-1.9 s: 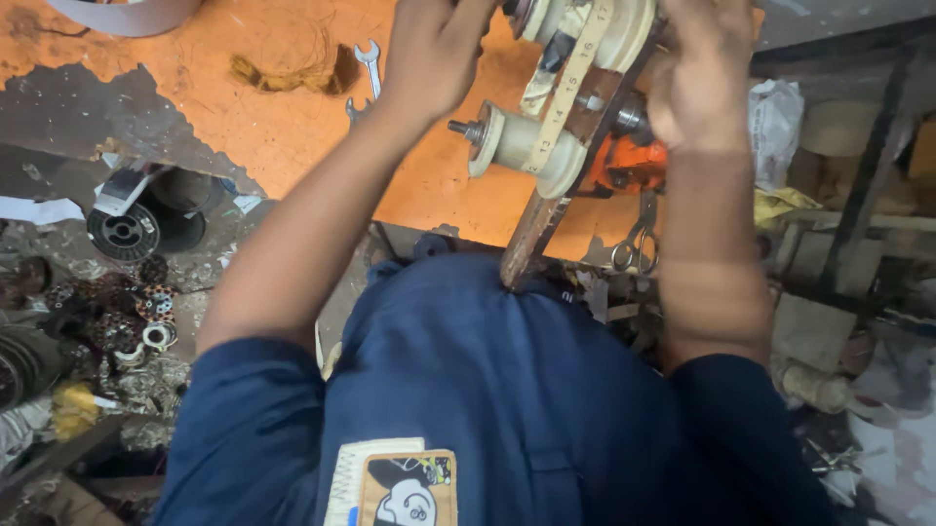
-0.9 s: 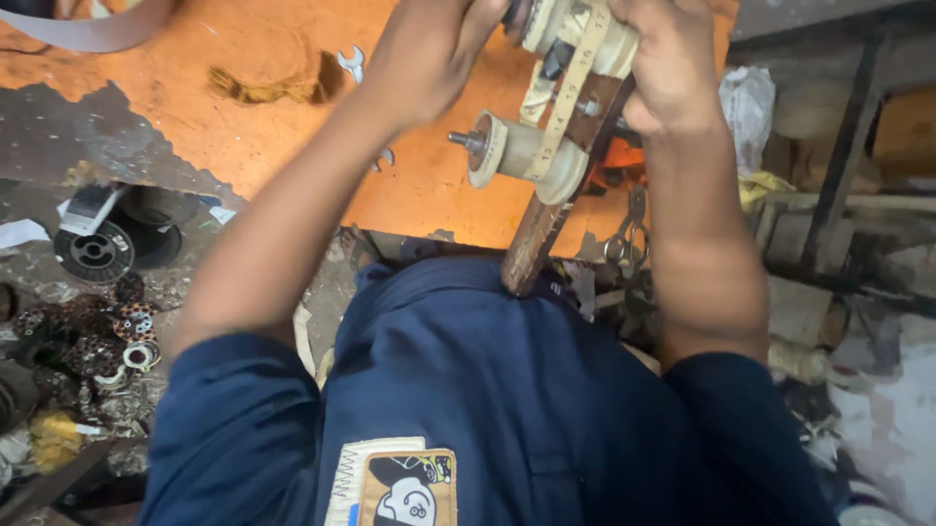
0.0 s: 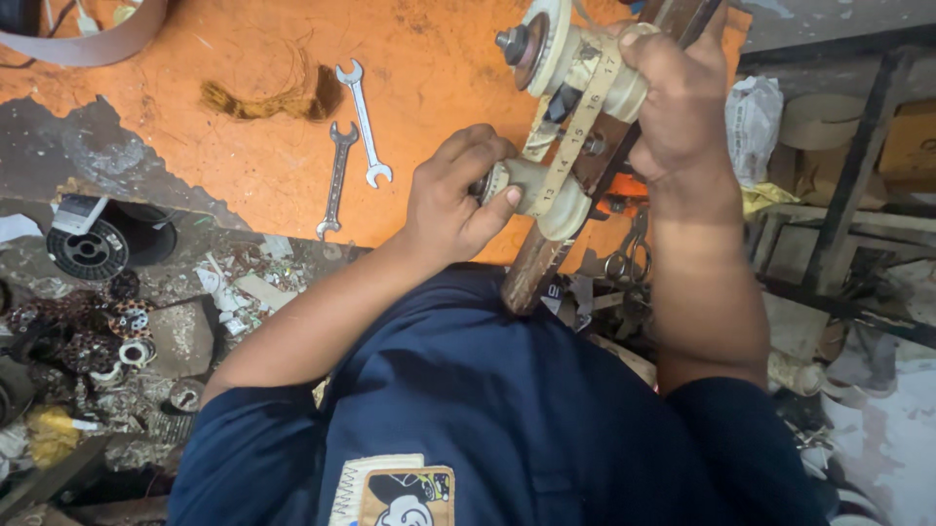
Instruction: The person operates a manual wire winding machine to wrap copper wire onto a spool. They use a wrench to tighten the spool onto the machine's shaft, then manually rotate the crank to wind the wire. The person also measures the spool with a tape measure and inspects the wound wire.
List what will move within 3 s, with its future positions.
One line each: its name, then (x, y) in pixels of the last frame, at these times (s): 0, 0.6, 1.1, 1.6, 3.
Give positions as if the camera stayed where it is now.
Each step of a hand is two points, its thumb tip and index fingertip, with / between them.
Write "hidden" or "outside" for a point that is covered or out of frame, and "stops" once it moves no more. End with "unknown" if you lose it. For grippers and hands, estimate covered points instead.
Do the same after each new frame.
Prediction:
dark steel wrench: (336, 181) (341, 171) (333, 178) (338, 192) (435, 154)
shiny silver wrench: (364, 124) (364, 124) (359, 124) (383, 152) hidden
left hand: (519, 188)/(511, 148) (350, 195)/(335, 198) (345, 202)/(326, 209) (348, 228)/(349, 184) (495, 218)/(481, 156)
right hand: (635, 40)/(631, 11) (589, 228)/(635, 224) (355, 192)/(375, 163) (416, 184)/(430, 183) (546, 227)/(540, 167)

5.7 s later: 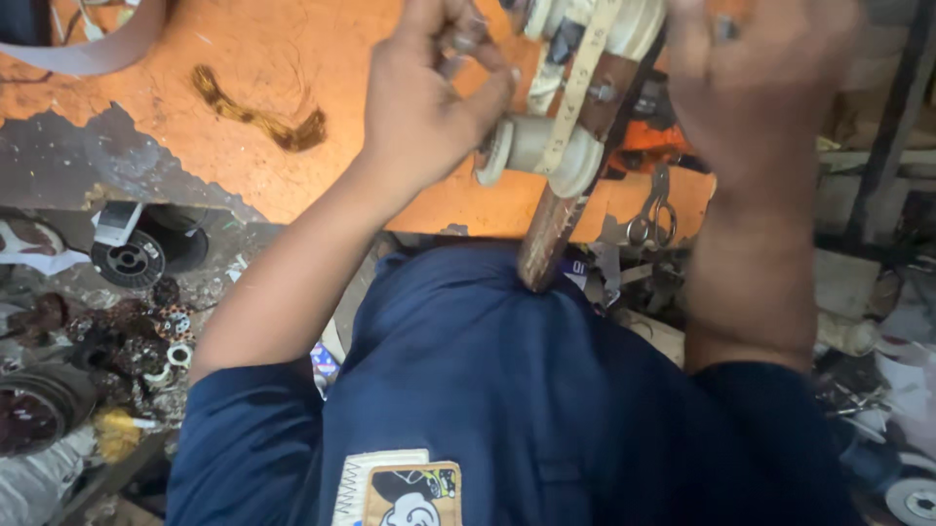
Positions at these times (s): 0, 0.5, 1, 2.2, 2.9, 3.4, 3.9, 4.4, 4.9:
dark steel wrench: (453, 51) (497, 93) (434, 102) (435, 169) (436, 173) (434, 170) (435, 170) (441, 167) (436, 156)
shiny silver wrench: (724, 29) hidden hidden (635, 223) (603, 245) (566, 229) (566, 220) (603, 217) (612, 213)
left hand: (515, 70)/(474, 31) (524, 94)/(480, 82) (468, 131)/(439, 102) (464, 204)/(439, 119) (474, 183)/(441, 121) (469, 187)/(434, 120) (466, 185)/(438, 120) (464, 173)/(438, 122) (463, 166)/(432, 118)

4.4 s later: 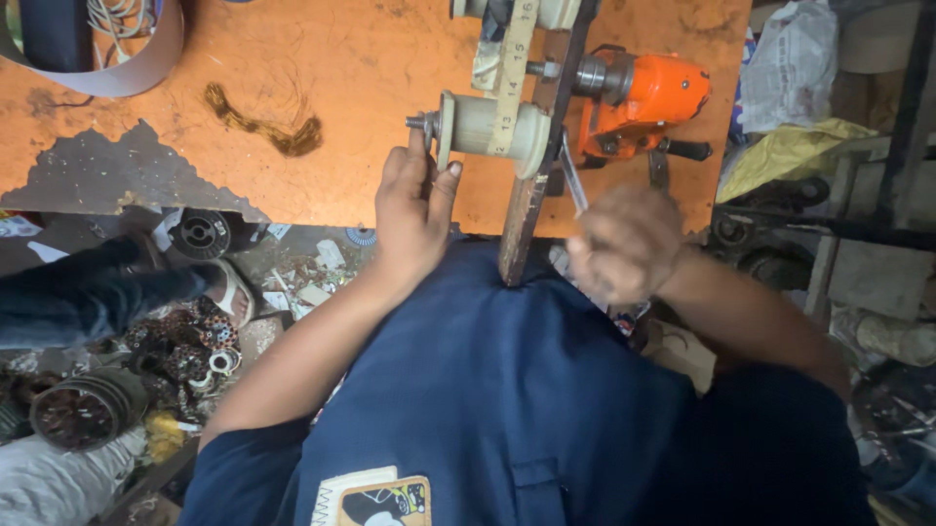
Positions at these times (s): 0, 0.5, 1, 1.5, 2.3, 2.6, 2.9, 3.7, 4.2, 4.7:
dark steel wrench: (429, 164) (424, 154) (424, 152) (438, 171) (442, 148) (440, 152) (443, 153) (439, 163) (416, 113) (420, 73)
shiny silver wrench: (579, 202) (586, 196) (594, 191) (604, 164) (611, 185) (599, 180) (596, 188) (606, 170) (686, 151) (669, 142)
left hand: (452, 169)/(424, 121) (450, 162)/(418, 118) (459, 164)/(420, 116) (457, 190)/(425, 130) (468, 175)/(428, 109) (467, 178)/(427, 113) (464, 178)/(428, 115) (442, 187)/(425, 128) (433, 122)/(433, 62) (430, 63)/(433, 4)

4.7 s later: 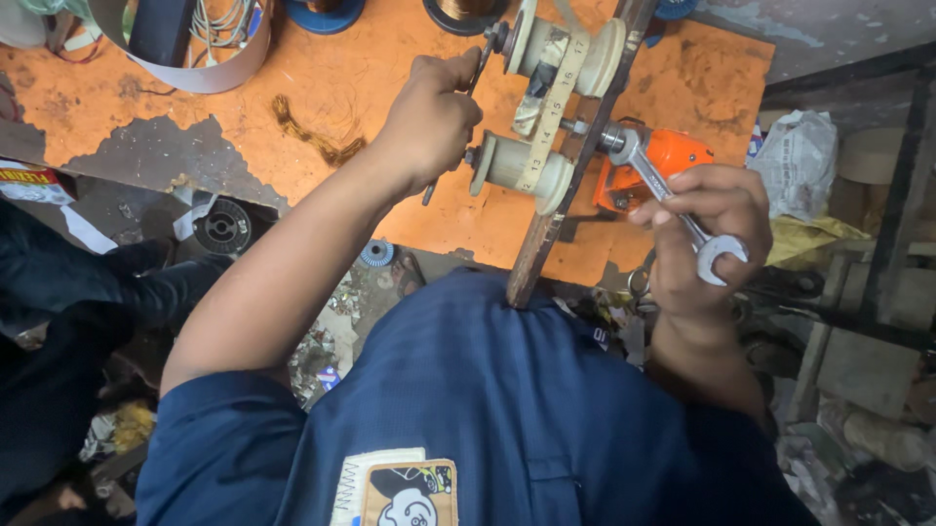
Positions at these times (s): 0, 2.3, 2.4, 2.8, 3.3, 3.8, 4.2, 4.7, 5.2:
dark steel wrench: (461, 114) (455, 116) (455, 115) (470, 115) (453, 108) (455, 106) (485, 115) (481, 117) (463, 69)
shiny silver wrench: (673, 205) (660, 19) (677, 21) (747, 61) (625, 165) (648, 147) (657, 140) (722, 28) (778, 57)
left hand: (472, 107)/(482, 60) (461, 86)/(483, 53) (470, 93)/(472, 62) (464, 103)/(454, 57) (463, 96)/(457, 49) (464, 111)/(455, 32) (469, 105)/(467, 33) (454, 131)/(459, 45) (465, 89)/(442, 89)
right hand: (670, 211)/(674, 213) outside outside (769, 26)/(805, 8) (588, 186)/(602, 209) (608, 149)/(611, 157) (625, 131)/(645, 125) (664, 75)/outside (740, 17)/outside

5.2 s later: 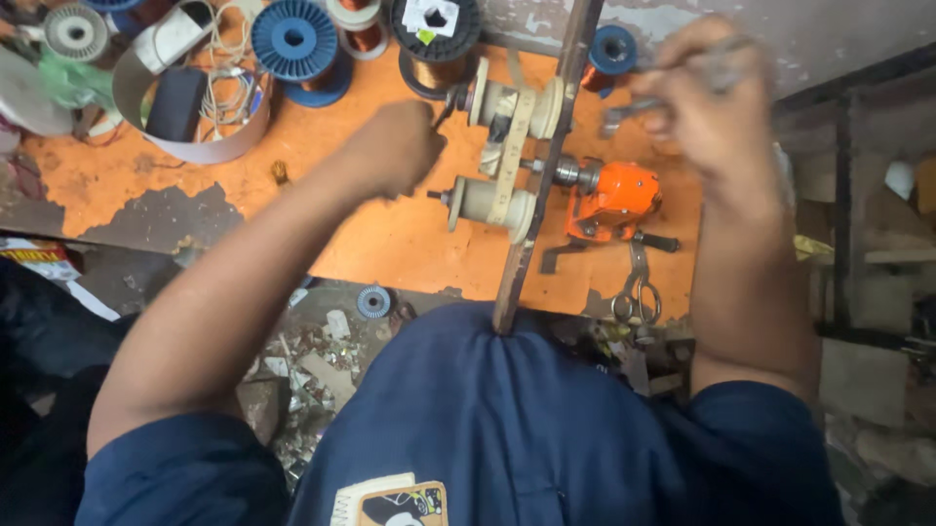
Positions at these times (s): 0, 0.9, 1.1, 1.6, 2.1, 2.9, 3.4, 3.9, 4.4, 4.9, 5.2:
dark steel wrench: (436, 124) (335, 163) (333, 184) stops
shiny silver wrench: (670, 91) (332, 155) (327, 184) stops
yellowish measuring tape: (512, 156) (512, 156) (512, 156) (518, 159) (517, 157) (448, 183) (377, 194) (292, 151) (226, 118) stops
left hand: (441, 142)/(422, 144) (352, 180)/(338, 164) (466, 142)/(462, 143) (501, 165)/(498, 174) (500, 171)/(499, 177) (340, 192)/(345, 178) (406, 192)/(402, 173) (300, 128)/(263, 74) (408, 288)/(405, 278) (492, 369)/(498, 336) (386, 345)/(383, 339)
right hand: (669, 65)/(684, 37) (555, 210)/(563, 203) (578, 135)/(583, 116) (547, 92)/(563, 86) (538, 87)/(565, 91) (712, 131)/(710, 138) (452, 226)/(445, 202) (635, 255)/(651, 250) (576, 291)/(563, 294) (476, 346)/(478, 355) (540, 337)/(539, 332)

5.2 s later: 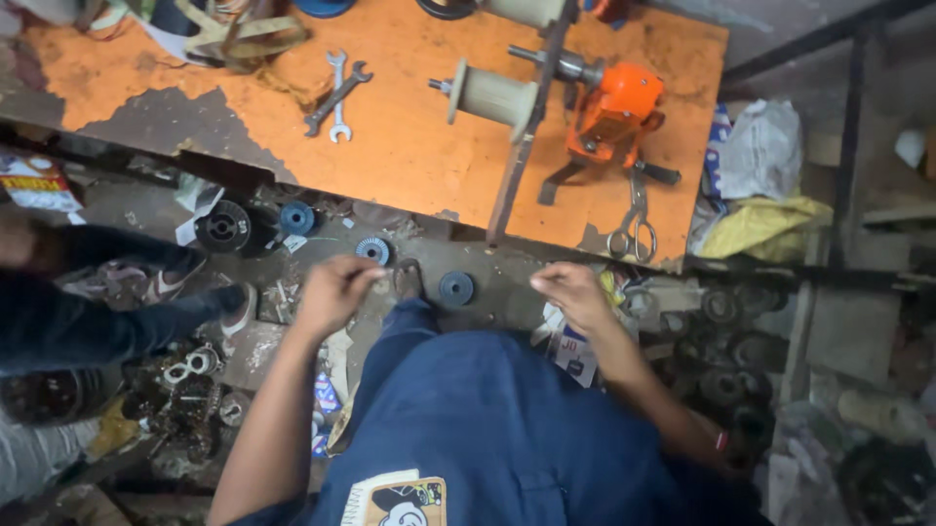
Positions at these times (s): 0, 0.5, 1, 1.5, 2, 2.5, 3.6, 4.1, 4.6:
brown winding machine bar: (548, 66) (548, 66) (548, 66) (568, 81) (580, 85) (586, 90) (577, 88) (584, 107) (573, 108)
black spool of copper wire: (446, 4) (446, 4) (446, 4) (446, 4) (446, 4) (446, 4) outside outside outside
left hand: (380, 275)/(378, 270) (430, 217)/(420, 163) (458, 125)/(460, 123) (460, 124)/(463, 115) (462, 123)/(469, 111) (463, 128)/(465, 123) (508, 23)/(513, 9) outside (458, 208)/(482, 208)
right hand: (534, 281)/(533, 277) (500, 195)/(507, 190) (562, 136)/(568, 136) (550, 249)/(554, 234) (561, 250)/(564, 235) (562, 250)/(566, 237) (500, 283)/(496, 267) (507, 303)/(506, 287) (446, 267)/(441, 257)

